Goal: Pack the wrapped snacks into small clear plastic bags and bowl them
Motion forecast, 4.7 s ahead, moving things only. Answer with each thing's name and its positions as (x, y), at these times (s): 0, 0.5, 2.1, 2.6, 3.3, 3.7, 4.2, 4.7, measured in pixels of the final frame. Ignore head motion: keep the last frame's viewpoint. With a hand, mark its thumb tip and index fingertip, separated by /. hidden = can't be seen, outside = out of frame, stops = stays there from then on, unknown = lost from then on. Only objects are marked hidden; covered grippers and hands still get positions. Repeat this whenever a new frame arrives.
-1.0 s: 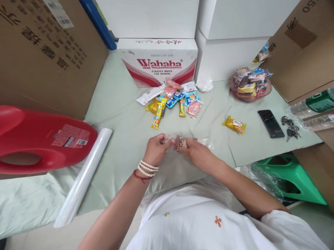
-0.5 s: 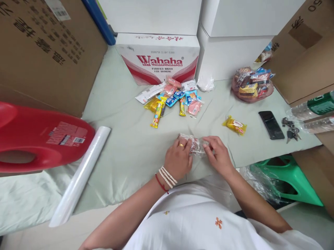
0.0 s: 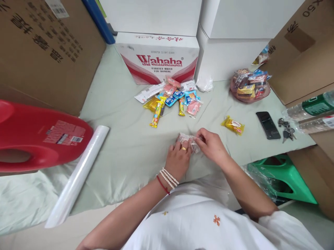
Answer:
brown snack bundle in clear plastic: (189, 143) (179, 141) (260, 82) stops
clear plastic wrap sheet: (205, 83) (205, 83) (205, 83) (205, 82) (198, 115) (186, 128) (184, 134) (181, 135)
folded clear plastic piece: hidden hidden hidden hidden (200, 113) (211, 117) (203, 100) (203, 100)
left hand: (187, 151)/(191, 143) (177, 144)/(175, 145) (156, 166)/(160, 162) (155, 167)/(160, 163) (176, 129)/(175, 126) (184, 130)/(181, 131) (178, 130)/(183, 130) (178, 132)/(183, 131)
right hand: (196, 138)/(197, 141) (183, 141)/(181, 141) (273, 78)/(276, 76) (210, 79)/(209, 77) (198, 122)/(202, 121) (210, 119)/(213, 120) (184, 131)/(186, 132) (179, 133)/(183, 137)

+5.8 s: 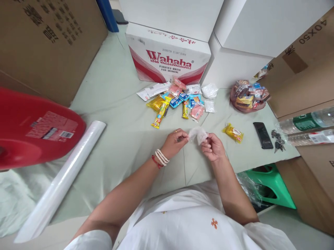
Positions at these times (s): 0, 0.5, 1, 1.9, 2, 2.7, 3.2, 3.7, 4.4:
clear plastic wrap sheet: (197, 134) (192, 135) (190, 138) (192, 139) (192, 139) (191, 135) (192, 133) (194, 134) (194, 130)
left hand: (190, 138)/(189, 141) (190, 136)/(186, 139) (191, 139)/(187, 137) (192, 138)/(188, 140) (192, 138)/(188, 140) (187, 135)/(180, 137) (190, 140)/(186, 138) (191, 138)/(189, 140) (190, 136)/(188, 138)
right hand: (205, 135)/(207, 138) (197, 141)/(199, 138) (193, 138)/(192, 141) (195, 143)/(194, 144) (195, 141)/(194, 143) (209, 130)/(207, 132) (200, 135)/(201, 141) (197, 135)/(197, 141) (192, 138)/(191, 141)

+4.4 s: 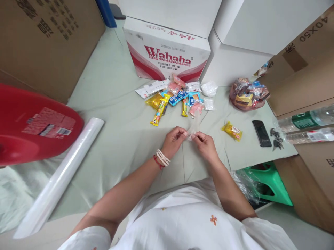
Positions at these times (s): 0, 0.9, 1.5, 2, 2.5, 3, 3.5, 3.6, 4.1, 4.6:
clear plastic wrap sheet: (194, 128) (189, 132) (183, 132) (186, 132) (187, 134) (186, 136) (189, 138) (188, 136) (191, 140) (173, 133)
left hand: (189, 134)/(187, 135) (188, 135)/(186, 137) (175, 124)/(172, 129) (178, 126)/(176, 132) (179, 124)/(183, 127) (181, 125)/(184, 130) (182, 127)/(186, 131) (180, 124)/(184, 128) (167, 116)/(170, 117) (177, 120)/(176, 124)
right hand: (191, 135)/(191, 139) (195, 129)/(195, 129) (195, 132)/(195, 134) (197, 123)/(196, 123) (203, 123)/(197, 124) (197, 127)/(195, 128) (199, 127)/(197, 127) unknown

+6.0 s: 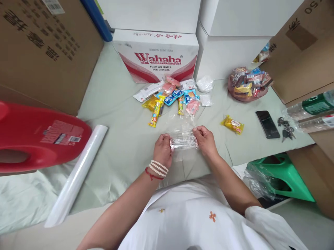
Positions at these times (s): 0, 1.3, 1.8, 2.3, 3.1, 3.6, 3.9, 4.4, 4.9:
clear plastic wrap sheet: (183, 139) (180, 136) (179, 136) (180, 132) (177, 137) (176, 140) (175, 143) (183, 146) (181, 137)
right hand: (193, 128)/(194, 133) (195, 121)/(193, 122) (189, 119)/(190, 121) (204, 115)/(209, 117) (197, 128)/(197, 128) (198, 134)/(201, 138) (198, 141)/(199, 138) (199, 143)/(203, 139) (205, 144)/(208, 139)

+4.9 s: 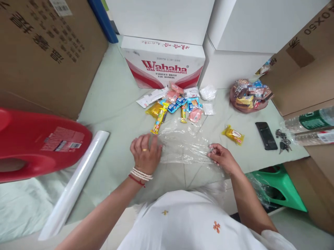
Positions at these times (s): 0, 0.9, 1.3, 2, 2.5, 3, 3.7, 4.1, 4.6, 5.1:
pink snack packet: (173, 96) (171, 95) (187, 113) (185, 142) (182, 144) stops
pink snack packet: (196, 115) (196, 115) (196, 115) (196, 115) (196, 115) (199, 118) (182, 144) stops
left hand: (160, 146)/(160, 138) (167, 176)/(169, 144) (166, 175)/(169, 143) (165, 158)/(167, 142) (167, 165)/(166, 141) (166, 168)/(165, 142) (158, 168)/(162, 147) (160, 173)/(166, 169) (159, 145)/(158, 145) (155, 148)/(150, 140)
right hand: (207, 155)/(210, 149) (174, 103)/(174, 92) (195, 114)/(189, 114) (189, 148)/(182, 139) (188, 146)/(181, 140) (204, 120)/(198, 115) (188, 151)/(179, 140) (208, 172)/(202, 170) (200, 132)/(198, 131) (182, 129)/(181, 131)

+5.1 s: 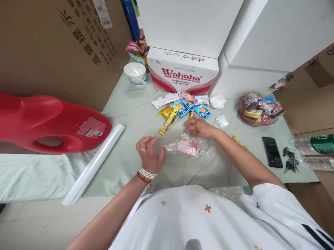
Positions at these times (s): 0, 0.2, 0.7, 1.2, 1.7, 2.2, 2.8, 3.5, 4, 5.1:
clear plastic wrap sheet: (189, 145) (189, 145) (189, 143) (187, 143) (186, 143) (185, 140) (185, 146) (181, 148) (185, 147) (183, 145)
left hand: (161, 147)/(158, 139) (167, 147)/(162, 141) (175, 135)/(173, 134) (173, 132)/(173, 135) (173, 131)/(174, 128) (174, 133)/(176, 133) (169, 155)/(169, 159) (173, 150)/(169, 151) (183, 156)/(187, 153) (163, 153)/(168, 143)
right hand: (188, 133)/(187, 134) (186, 125)/(186, 128) (183, 123)/(186, 126) (182, 137)/(181, 132) (184, 135)/(184, 137) (190, 136)/(187, 134) (190, 145)/(186, 145) (184, 151)/(179, 151) (190, 151)/(183, 152) (177, 156)/(181, 143)

